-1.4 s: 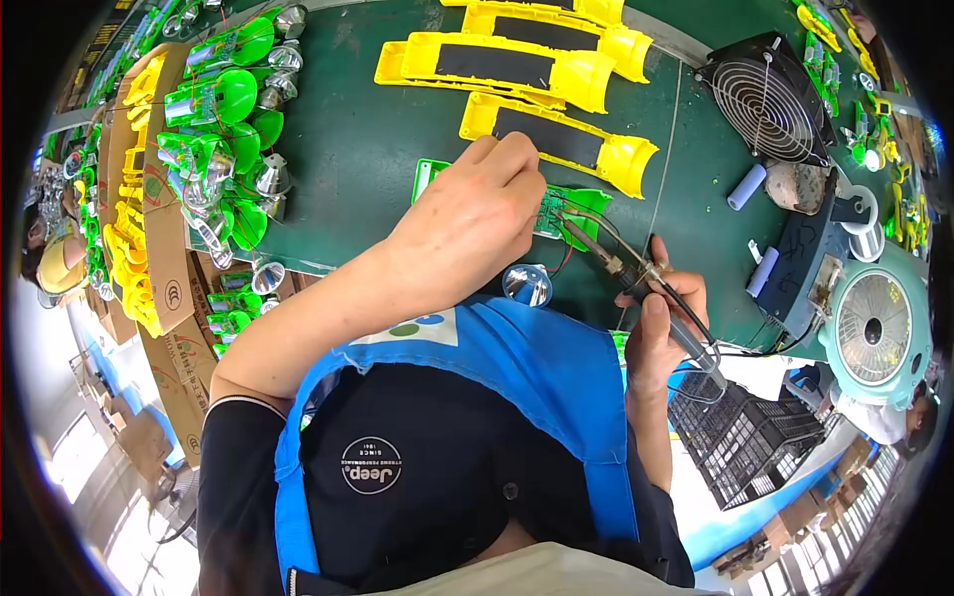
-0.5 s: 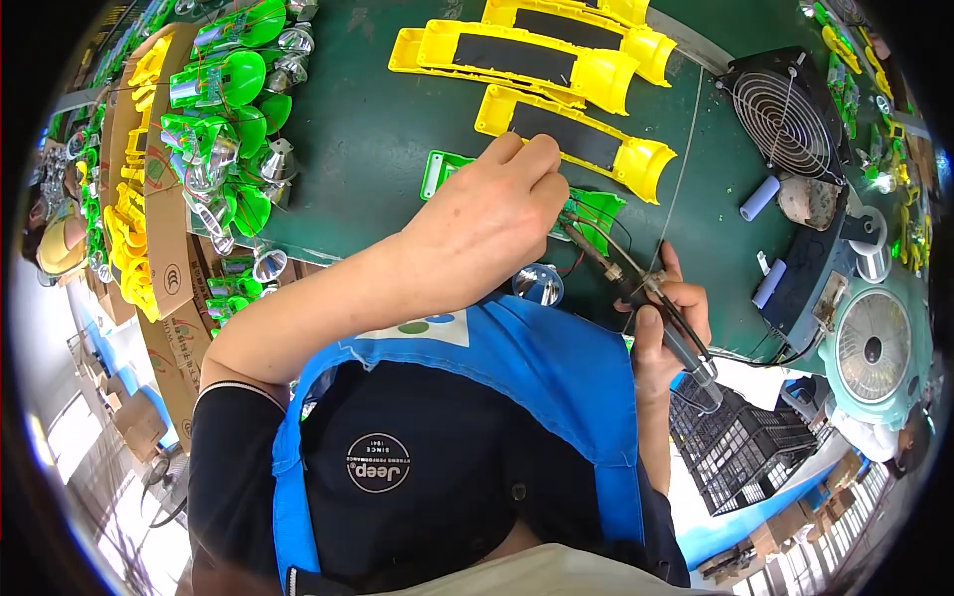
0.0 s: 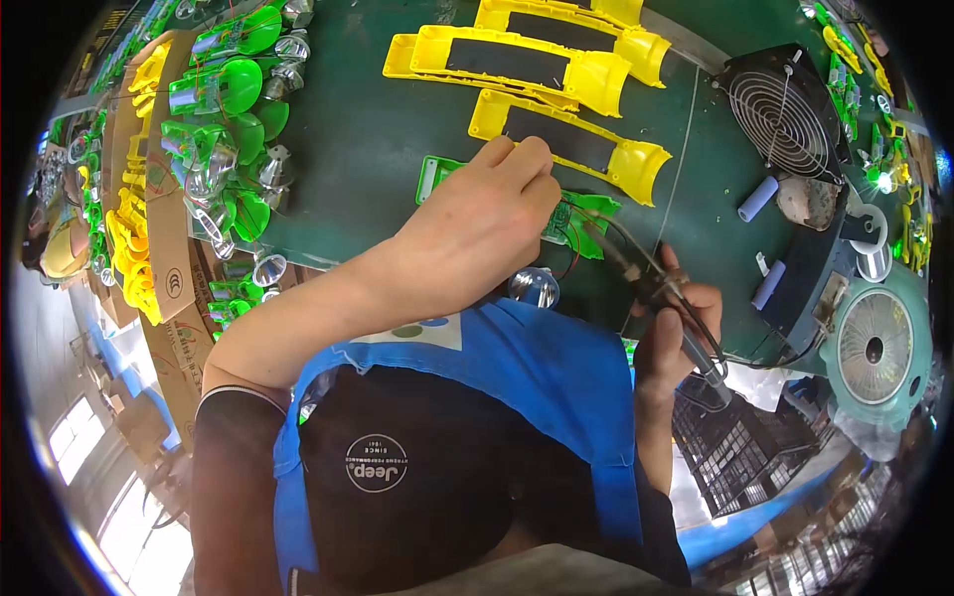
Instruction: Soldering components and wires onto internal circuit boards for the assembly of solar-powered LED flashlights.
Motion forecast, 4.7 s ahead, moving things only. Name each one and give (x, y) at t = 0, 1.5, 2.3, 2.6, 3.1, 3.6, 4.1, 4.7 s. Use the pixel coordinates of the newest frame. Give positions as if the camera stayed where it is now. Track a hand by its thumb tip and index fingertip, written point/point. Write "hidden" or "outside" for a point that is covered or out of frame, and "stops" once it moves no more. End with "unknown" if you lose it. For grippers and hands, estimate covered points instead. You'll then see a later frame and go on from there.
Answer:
soldering iron with solder feed tube: (659, 295) (711, 206) (701, 243) (670, 225) (661, 222) (657, 223) (683, 235) (683, 235)
green flashlight housing with circuit board: (556, 218) (552, 216) (511, 221) stops
yellow cover with solar panel: (571, 145) (571, 145) (601, 192) (592, 187) stops
left hand: (518, 220)/(535, 202) (516, 222)/(534, 207) (534, 150)/(536, 151) (524, 154)/(522, 151) (529, 158)/(526, 151) (525, 158)/(524, 152) (524, 152)/(525, 149) (530, 161)/(535, 156)
right hand: (668, 308)/(676, 293) (687, 224)/(729, 206) (678, 265)/(713, 251) (690, 222)/(686, 213) (660, 210)/(662, 204) (664, 219)/(668, 211) (707, 246)/(702, 229) (705, 251)/(705, 230)

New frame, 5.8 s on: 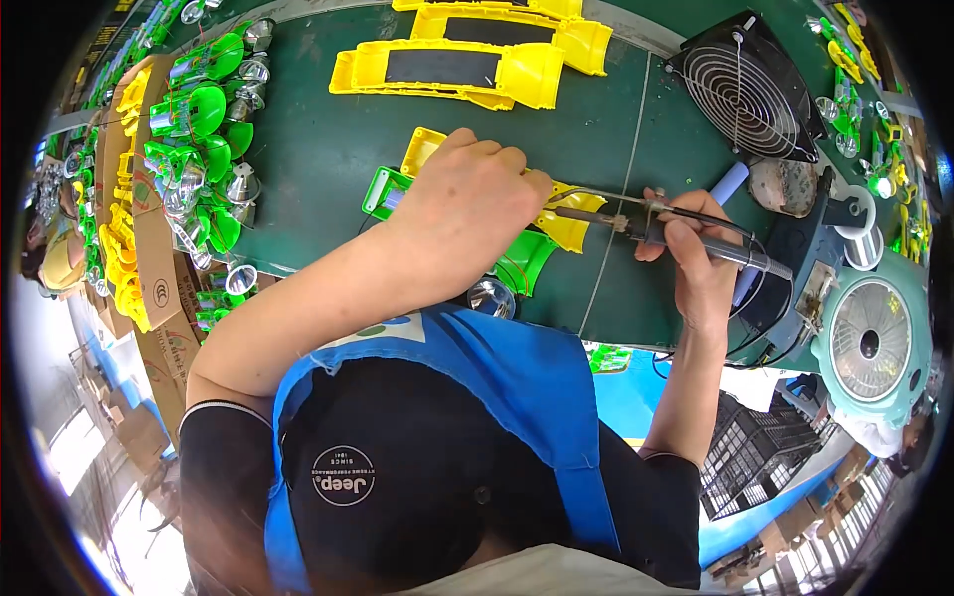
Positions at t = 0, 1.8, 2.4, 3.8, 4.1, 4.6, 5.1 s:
soldering iron with solder feed tube: (656, 234) (654, 229) (650, 253) (624, 272) (694, 256) (628, 236) (572, 87)
green flashlight housing with circuit board: (499, 250) (499, 250) (478, 243) (488, 249) (479, 251) (502, 243) (468, 261)
yellow cover with solar panel: (537, 204) (500, 184) (500, 184) (500, 184) (500, 184) (533, 197) (470, 220)
left hand: (509, 205)/(518, 196) (386, 226)/(352, 195) (440, 259)/(453, 250) (453, 243)/(460, 237) (464, 223)/(465, 217) (516, 199)/(514, 186) (407, 253)/(412, 213)
right hand: (664, 224)/(663, 211) (659, 256)/(676, 229) (679, 280)/(669, 245) (651, 263)/(644, 246) (711, 297)/(709, 249) (610, 271)/(650, 229) (568, 123)/(574, 89)

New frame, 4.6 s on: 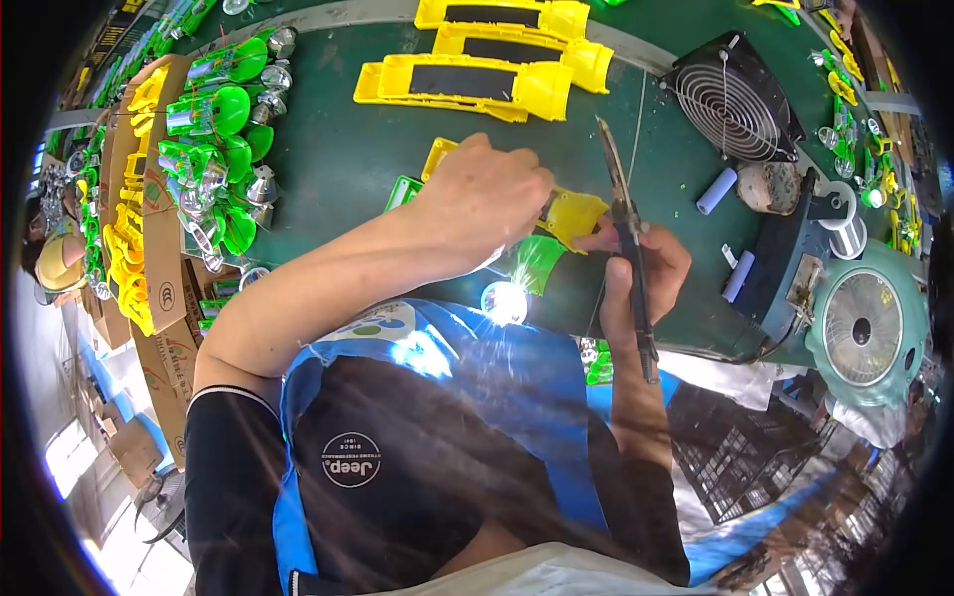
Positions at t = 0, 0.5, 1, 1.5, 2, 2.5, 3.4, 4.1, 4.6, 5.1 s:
soldering iron with solder feed tube: (629, 238) (577, 108) (670, 224) (664, 203) (650, 231) (667, 206) (594, 286) (585, 285) (603, 282) (651, 205)
green flashlight housing with circuit board: (514, 250) (485, 266) outside outside outside outside hidden hidden hidden hidden
yellow cover with solar panel: (544, 206) (488, 227) outside outside outside outside hidden hidden hidden hidden
yellow cover with solar panel: (471, 83) (471, 83) (588, 152) (585, 156) (601, 212) (527, 170) (527, 170) (527, 170) (527, 170) (567, 187)
green flashlight housing with circuit board: hidden outside outside outside (370, 87) (471, 222) (490, 220) (489, 220) (494, 219) (458, 230)
left hand: (526, 209)/(525, 197) (425, 260)/(434, 220) outside outside (419, 121)/(422, 34) (452, 236)/(484, 178) (469, 227)/(471, 218) (473, 230)/(474, 222) (473, 226)/(474, 219) (554, 176)/(552, 166)
right hand: (615, 270)/(649, 232) (573, 140)/(581, 109) (648, 233)/(680, 231) (633, 220)/(657, 217) (627, 241)/(647, 239) (638, 222)/(676, 198) (599, 292)/(612, 282) (585, 297)/(605, 285) (611, 294)/(626, 278) (629, 228)/(667, 211)

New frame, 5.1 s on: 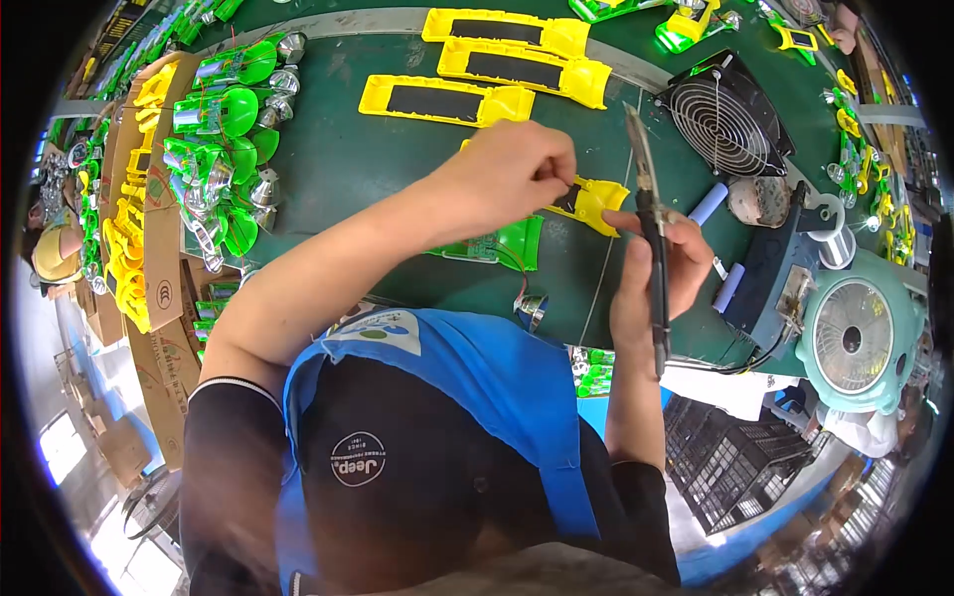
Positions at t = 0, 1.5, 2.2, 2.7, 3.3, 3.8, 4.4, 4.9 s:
soldering iron with solder feed tube: (650, 216) (617, 233) (638, 244) (641, 243) (663, 208) (621, 190) (654, 246) (651, 239)
yellow cover with solar panel: (569, 197) (553, 212) (557, 210) (555, 210) (564, 207) (551, 203) (553, 213) (557, 216)
left hand: (557, 187)/(556, 176) (498, 178)/(490, 178) (492, 176)/(491, 176) (491, 176)/(491, 177) (494, 223)/(504, 216) (529, 244)/(535, 240) (530, 211)/(531, 208) (537, 208)/(533, 209)
right hand: (628, 238)/(666, 222) (623, 232)/(629, 224) (659, 259)/(657, 241) (659, 262)/(660, 242) (674, 235)/(683, 213) (640, 214)/(644, 189) (675, 237)/(665, 233) (657, 231)/(655, 224)

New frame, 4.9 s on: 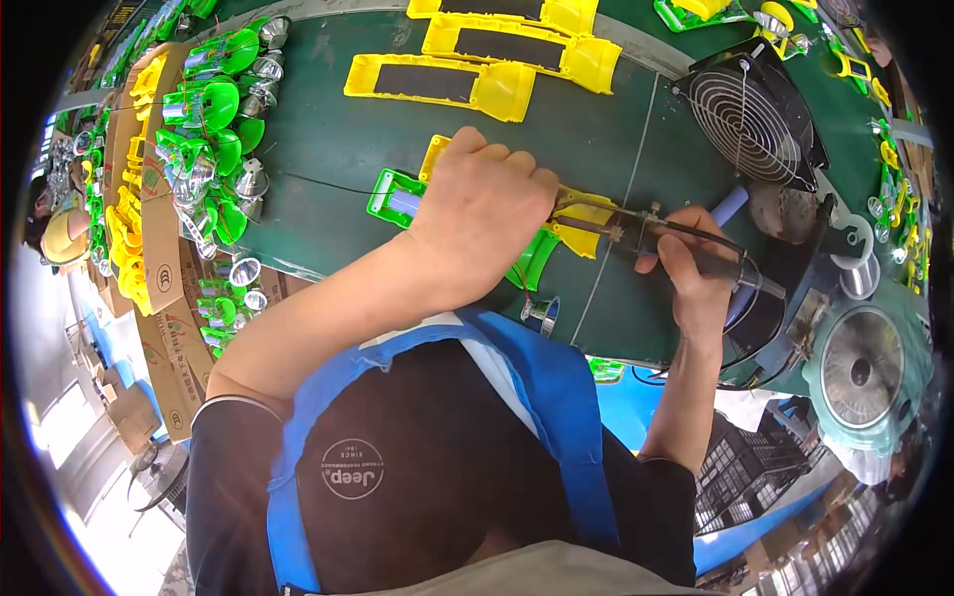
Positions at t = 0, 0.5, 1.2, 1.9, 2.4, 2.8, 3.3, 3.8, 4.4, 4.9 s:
soldering iron with solder feed tube: (653, 243) (689, 250) (637, 245) (658, 260) (606, 279) (603, 280) (624, 274) (638, 164) (639, 231) (607, 224)
yellow cover with solar panel: (552, 209) (551, 206) (554, 206) (517, 188) (517, 188) (517, 188) (517, 188) (522, 200) (407, 6) outside
green flashlight housing with circuit board: (492, 238) (492, 238) (492, 238) (482, 247) (501, 250) (500, 250) (497, 249) (476, 246) (471, 25) outside
yellow cover with solar panel: (435, 83) (435, 83) (435, 83) (435, 83) (435, 83) (435, 83) (435, 83) (435, 83) (519, 172) (512, 174)
left hand: (527, 202)/(521, 203) (528, 199)/(522, 201) (527, 205)/(525, 206) (425, 250)/(448, 233) (463, 249)/(461, 250) (464, 246)/(462, 247) (467, 246)/(466, 249) (476, 180)/(482, 152) (389, 98)/(357, 36) outside
right hand: (659, 236)/(659, 226) (700, 256)/(693, 236) (651, 272)/(654, 244) (682, 284)/(674, 252) (620, 272)/(619, 253) (614, 276)/(619, 255) (646, 280)/(642, 254) (627, 198)/(655, 158) (612, 249)/(644, 216) (585, 262)/(619, 224)

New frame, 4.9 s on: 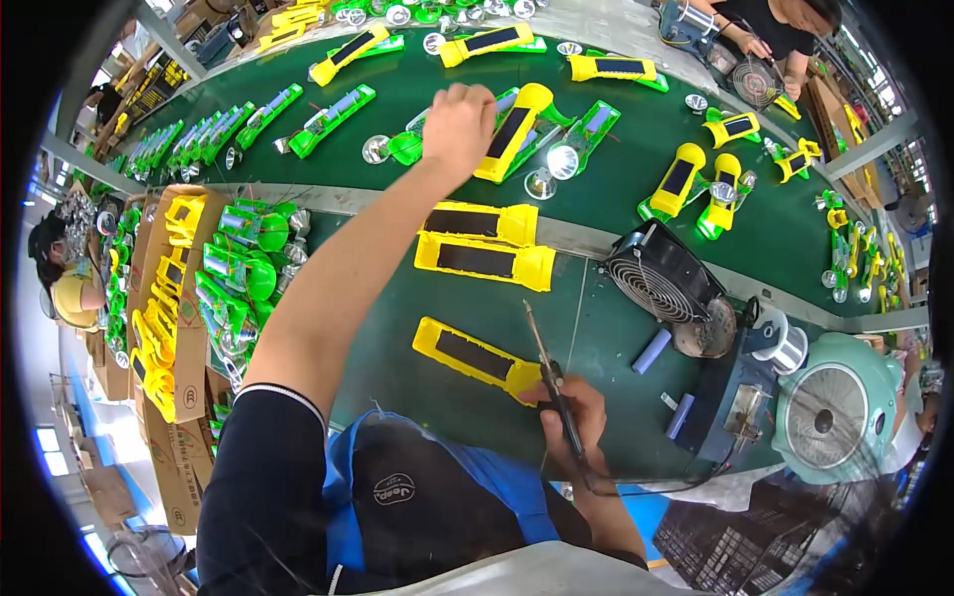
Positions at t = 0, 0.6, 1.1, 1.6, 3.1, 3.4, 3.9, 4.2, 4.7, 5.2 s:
soldering iron with solder feed tube: (553, 384) (539, 388) (569, 345) (559, 417) (559, 415) (566, 400) (582, 385) (547, 348) (547, 376) (545, 379)
yellow cover with solar panel: (480, 358) (470, 364) (457, 324) (457, 324) (457, 324) (457, 324) (457, 324) (454, 324) (486, 361) (491, 367)
green flashlight housing with circuit board: (428, 131) (444, 124) (418, 383) (450, 390) (454, 387) (458, 384) (400, 386) stops
left hand: (504, 127)/(490, 111) (441, 158)/(466, 121) (427, 403)/(422, 349) (461, 361)/(462, 354) (452, 384)/(452, 379) (453, 386)/(455, 380) (439, 393)/(451, 380) (488, 392)/(489, 390) (424, 331)/(424, 326) (448, 354)/(445, 347)
right hand: (539, 414)/(562, 383) (520, 410)/(543, 385) (553, 364)/(577, 338) (574, 429)/(578, 413) (564, 437)/(581, 415) (569, 419)/(589, 395) (576, 405)/(600, 380) (532, 363)/(550, 344) (535, 394)/(556, 378) (532, 398)/(555, 380)

